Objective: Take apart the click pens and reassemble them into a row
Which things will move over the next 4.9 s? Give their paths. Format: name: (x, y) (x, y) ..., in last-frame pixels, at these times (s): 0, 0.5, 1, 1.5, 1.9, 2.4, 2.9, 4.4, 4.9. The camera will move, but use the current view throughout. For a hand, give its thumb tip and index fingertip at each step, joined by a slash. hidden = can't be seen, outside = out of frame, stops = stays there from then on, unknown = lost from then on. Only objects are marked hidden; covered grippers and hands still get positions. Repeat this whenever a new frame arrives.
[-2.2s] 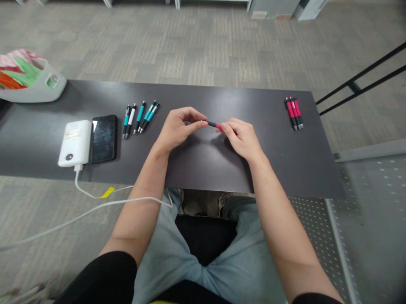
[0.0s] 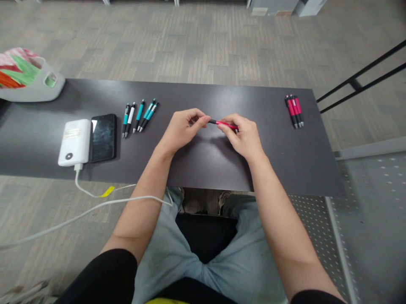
left hand: (216, 118)/(206, 124) (189, 126)/(186, 121) (207, 121)/(197, 118) (208, 123)/(200, 121) (210, 127)/(202, 113) (210, 118)/(201, 124) (206, 126)/(204, 119) (210, 117)/(201, 128) (208, 119)/(202, 126)

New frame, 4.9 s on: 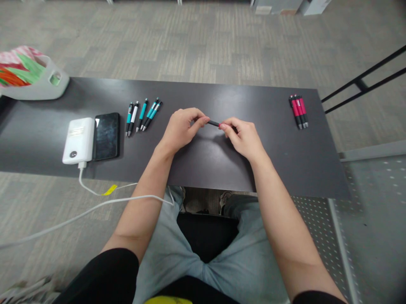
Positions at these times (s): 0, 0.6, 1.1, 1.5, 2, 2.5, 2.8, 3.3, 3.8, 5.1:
pink click pen: (221, 126) (222, 123) (248, 114) (282, 106) (294, 110) (300, 111) (296, 107) (291, 105) (292, 111) (292, 111)
left hand: (211, 119)/(204, 126) (214, 124)/(209, 119) (202, 123)/(198, 109) (205, 121)/(198, 112) (205, 121)/(198, 112) (207, 121)/(199, 112) (208, 121)/(201, 112) (208, 121)/(199, 112) (208, 122)/(200, 113) (133, 108)/(133, 106)
right hand: (217, 125)/(219, 131) (216, 125)/(221, 128) (247, 100)/(242, 111) (274, 105)/(273, 107) (284, 112)/(285, 107) (285, 125)/(286, 113) (289, 118)/(290, 113) (287, 116)/(288, 113) (274, 127)/(272, 128) (238, 158)/(237, 154)

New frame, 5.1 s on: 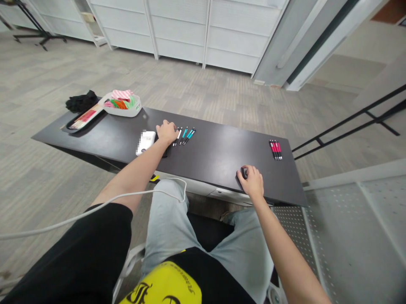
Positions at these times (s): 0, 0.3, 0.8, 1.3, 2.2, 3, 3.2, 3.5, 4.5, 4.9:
white click pen (barrel): (178, 135) (180, 135) (185, 129) (228, 135) (236, 153) (239, 151) (238, 149) (240, 150) (240, 148) (237, 147)
black pen grip: hidden hidden (184, 138) (234, 141) (234, 148) (235, 147) (236, 145) (236, 145) (238, 143) (234, 144)
left hand: (178, 131)/(176, 129) (181, 133)/(177, 134) (187, 128)/(184, 129) (228, 133)/(217, 126) (235, 142)/(237, 145) (237, 141)/(233, 143) (236, 140)/(232, 143) (236, 138)/(231, 140) (226, 143)/(223, 138) (238, 139)/(236, 143)
right hand: (240, 172)/(239, 170) (240, 172)/(239, 171) (239, 172)/(239, 171) (232, 156)/(231, 152) (233, 146)/(229, 157) (231, 149)/(232, 151) (234, 147)/(233, 151) (231, 148)/(232, 151) (237, 146)/(233, 152) (234, 145)/(229, 154)

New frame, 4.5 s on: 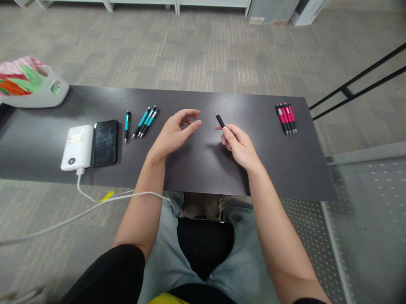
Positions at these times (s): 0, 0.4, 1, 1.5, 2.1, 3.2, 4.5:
white click pen (barrel): (225, 130) (215, 132) (218, 135) (214, 130) (214, 130) (234, 127) (224, 134)
black pen grip: (220, 121) (211, 125) (210, 122) (208, 119) (208, 120) (195, 121) hidden
small pen spring: hidden hidden hidden hidden hidden (228, 119) (214, 128)
thin white ink refill: hidden hidden hidden hidden hidden (230, 122) (219, 131)
left hand: (204, 123)/(200, 115) (217, 114)/(219, 120) (217, 114)/(213, 118) (215, 109)/(211, 117) (215, 111)/(212, 116) (198, 123)/(195, 119) (212, 130)/(213, 127)
right hand: (220, 126)/(217, 135) (212, 127)/(209, 142) (204, 133)/(212, 134) (212, 125)/(209, 136) (213, 126)/(210, 136) (230, 124)/(232, 129) (220, 132)/(221, 137)

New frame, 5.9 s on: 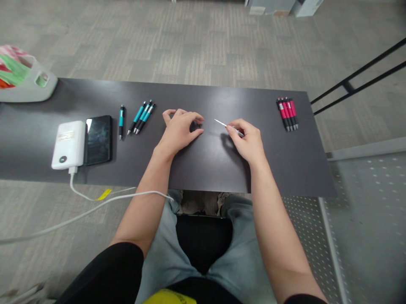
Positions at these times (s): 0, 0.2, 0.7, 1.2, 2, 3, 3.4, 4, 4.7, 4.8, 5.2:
white click pen (barrel): (235, 131) (235, 130) (235, 131) (235, 131) (226, 126) (234, 127) (231, 132) (227, 131) (231, 127) (228, 126) (226, 131)
thin white ink refill: (223, 124) (222, 124) (222, 124) (221, 125) (199, 113) (210, 131) (205, 129) stops
left hand: (201, 131)/(204, 124) (201, 131)/(204, 124) (198, 130)/(201, 122) (200, 130)/(203, 124) (199, 98)/(194, 104) (211, 136)/(217, 131) (209, 133)/(212, 127) (194, 117)/(193, 113) (192, 118)/(191, 114) (192, 118)/(191, 114) (185, 113)/(185, 111)

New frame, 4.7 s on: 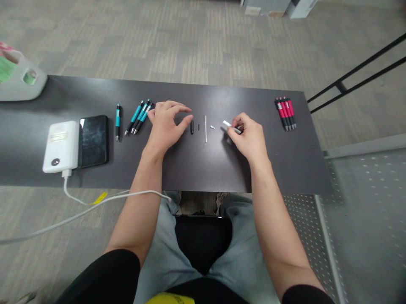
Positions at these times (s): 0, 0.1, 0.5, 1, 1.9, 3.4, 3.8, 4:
white click pen (barrel): (231, 127) (227, 126) (226, 131) (220, 129) (217, 128) (224, 134) (221, 127) (222, 130)
left hand: (191, 118)/(191, 114) (192, 117)/(190, 114) (184, 113)/(184, 111) (181, 114)/(181, 111) (182, 115)/(182, 112) (191, 117)/(190, 115) (212, 126)/(214, 126) (212, 128)/(213, 130)
right hand: (228, 130)/(233, 129) (227, 130)/(231, 130) (225, 132)/(225, 127) (217, 136)/(215, 129) (216, 137)/(213, 130) (227, 162)/(218, 144) (213, 131)/(225, 136) (220, 135)/(226, 138)

